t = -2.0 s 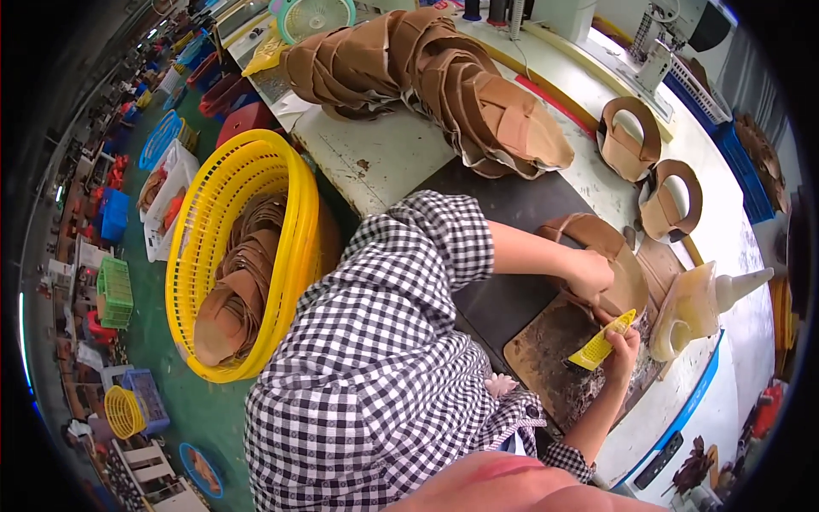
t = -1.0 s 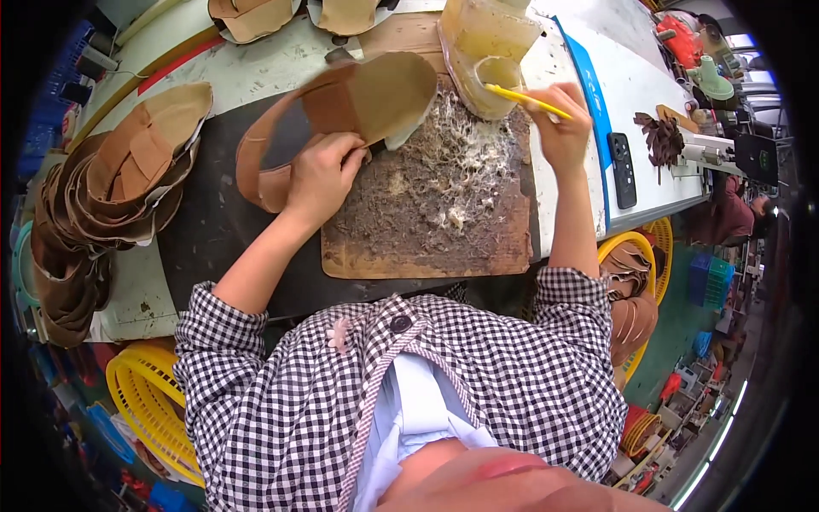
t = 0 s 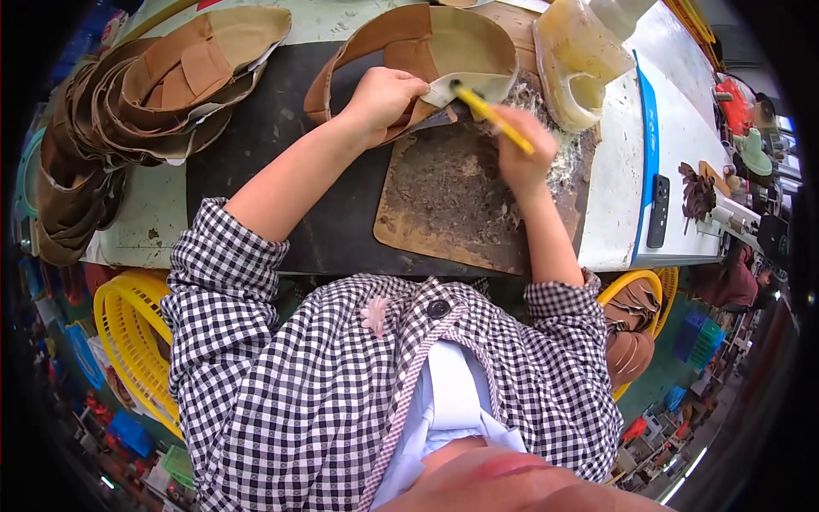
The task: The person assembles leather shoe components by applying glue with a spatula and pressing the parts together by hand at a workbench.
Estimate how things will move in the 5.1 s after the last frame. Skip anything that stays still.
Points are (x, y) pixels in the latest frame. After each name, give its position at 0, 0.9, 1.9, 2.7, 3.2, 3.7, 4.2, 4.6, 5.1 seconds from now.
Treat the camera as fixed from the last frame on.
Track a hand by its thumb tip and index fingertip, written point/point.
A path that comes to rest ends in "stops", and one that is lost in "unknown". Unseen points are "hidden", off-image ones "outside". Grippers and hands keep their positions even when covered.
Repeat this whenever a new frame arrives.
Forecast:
yellow glue spatula brush: (491, 116) (488, 113) (630, 146) (438, 140) (466, 131) (525, 96) (510, 104) (508, 106) (497, 120)
brown leather shoe upper: (412, 70) (413, 66) (368, 106) (367, 100) (384, 92) (403, 86) stops
left hand: (427, 87)/(431, 93) (423, 88)/(425, 94) (333, 61)/(363, 48) (392, 125)/(393, 126) (408, 108)/(402, 113) (427, 97)/(419, 104) (434, 104)/(430, 107) (431, 100)/(426, 104) (431, 96)/(425, 105)
right hand: (489, 127)/(482, 115) (497, 111)/(495, 101) (634, 143)/(633, 143) (422, 140)/(403, 124) (457, 120)/(451, 113) (527, 86)/(520, 87) (495, 110)/(495, 105) (508, 104)/(505, 101) (479, 137)/(475, 133)

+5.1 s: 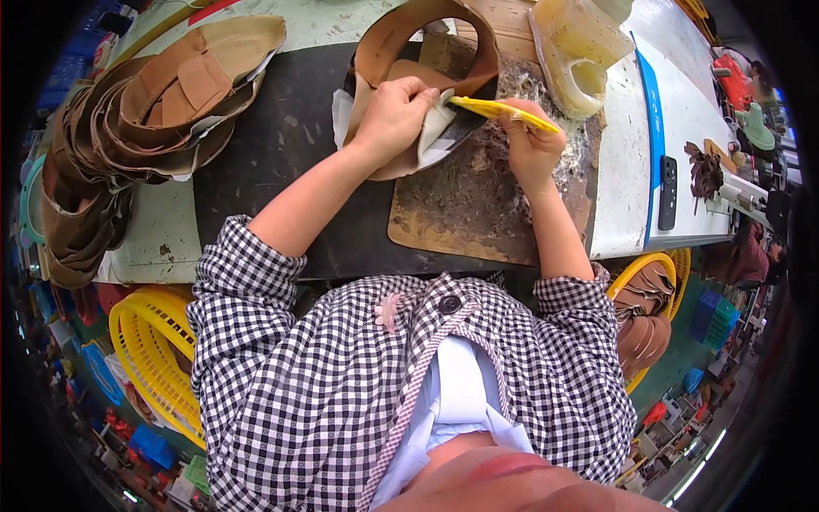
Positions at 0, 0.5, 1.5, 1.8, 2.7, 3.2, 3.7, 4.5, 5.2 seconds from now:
yellow glue spatula brush: (503, 113) (548, 89) (640, 111) (614, 139) (469, 137) (451, 159) (459, 133) (545, 101) (627, 136)
brown leather shoe upper: (412, 83) (417, 83) (329, 10) stops
brown leather shoe upper: (198, 77) (198, 77) (211, 67) (280, 55) (391, 75) (397, 77) (397, 79) (422, 76) (417, 91)
left hand: (435, 92)/(430, 101) (444, 71)/(432, 73) (206, 111)/(200, 107) (330, 70)/(330, 62) (405, 90)/(407, 103) (409, 92)/(413, 104) (412, 89)/(414, 101) (438, 131)/(432, 118) (426, 91)/(415, 61)
right hand: (485, 131)/(482, 127) (547, 89)/(555, 85) (639, 108)/(641, 103) (630, 141)/(624, 130) (475, 116)/(459, 119) (468, 139)/(461, 129) (465, 139)/(464, 122) (543, 105)/(546, 100) (630, 136)/(628, 129)

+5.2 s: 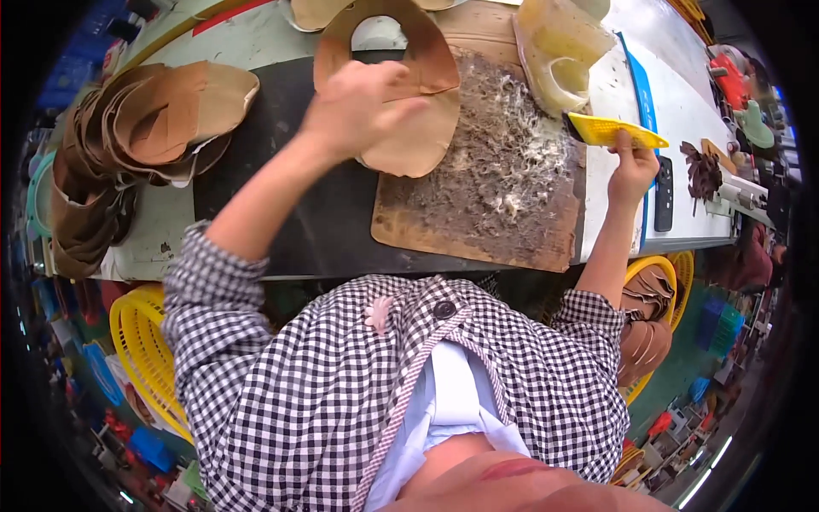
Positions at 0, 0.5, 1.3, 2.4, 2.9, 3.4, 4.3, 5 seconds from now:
yellow glue spatula brush: (614, 132) (481, 138) (490, 86) (455, 133) (483, 103) (564, 134) (623, 122) (451, 124)
brown leather shoe upper: (394, 92) (384, 103) (371, 100) (384, 109) (387, 111) outside (205, 23) (205, 23)
brown leather shoe upper: (183, 111) (183, 111) (183, 111) (183, 111) (183, 111) (183, 111) (320, 62) (364, 75)
left hand: (409, 96)/(399, 69) (432, 111)/(429, 108) (404, 98)/(395, 101) (407, 104)/(409, 111) (415, 102)/(411, 106) outside (387, 95)/(380, 91) (411, 101)/(406, 99)
right hand: (617, 131)/(615, 125) (481, 127)/(459, 119) (489, 74)/(476, 78) (454, 139)/(448, 136) (477, 107)/(480, 100) (568, 132)/(562, 132) (636, 118)/(634, 119) (453, 107)/(443, 114)

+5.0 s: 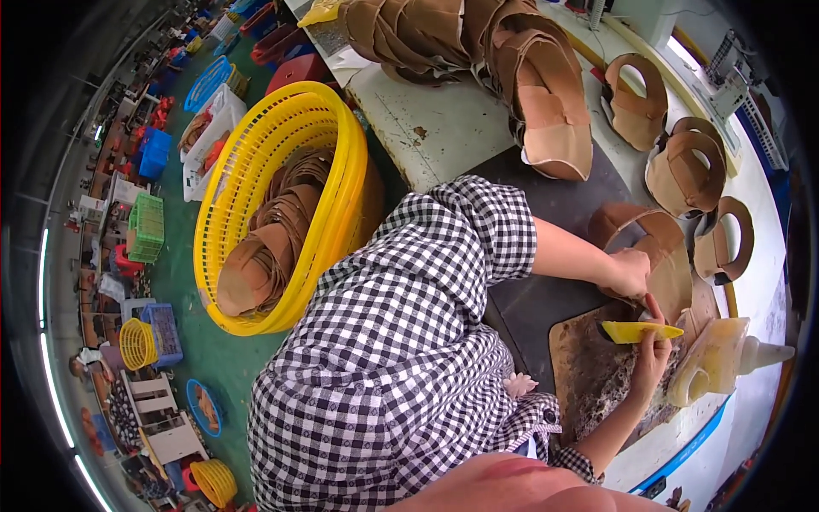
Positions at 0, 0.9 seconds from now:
yellow glue spatula brush: (637, 333) (678, 347)
left hand: (637, 295)/(634, 289) (635, 275)/(624, 275)
right hand: (651, 328)/(640, 322) (683, 348)/(679, 344)

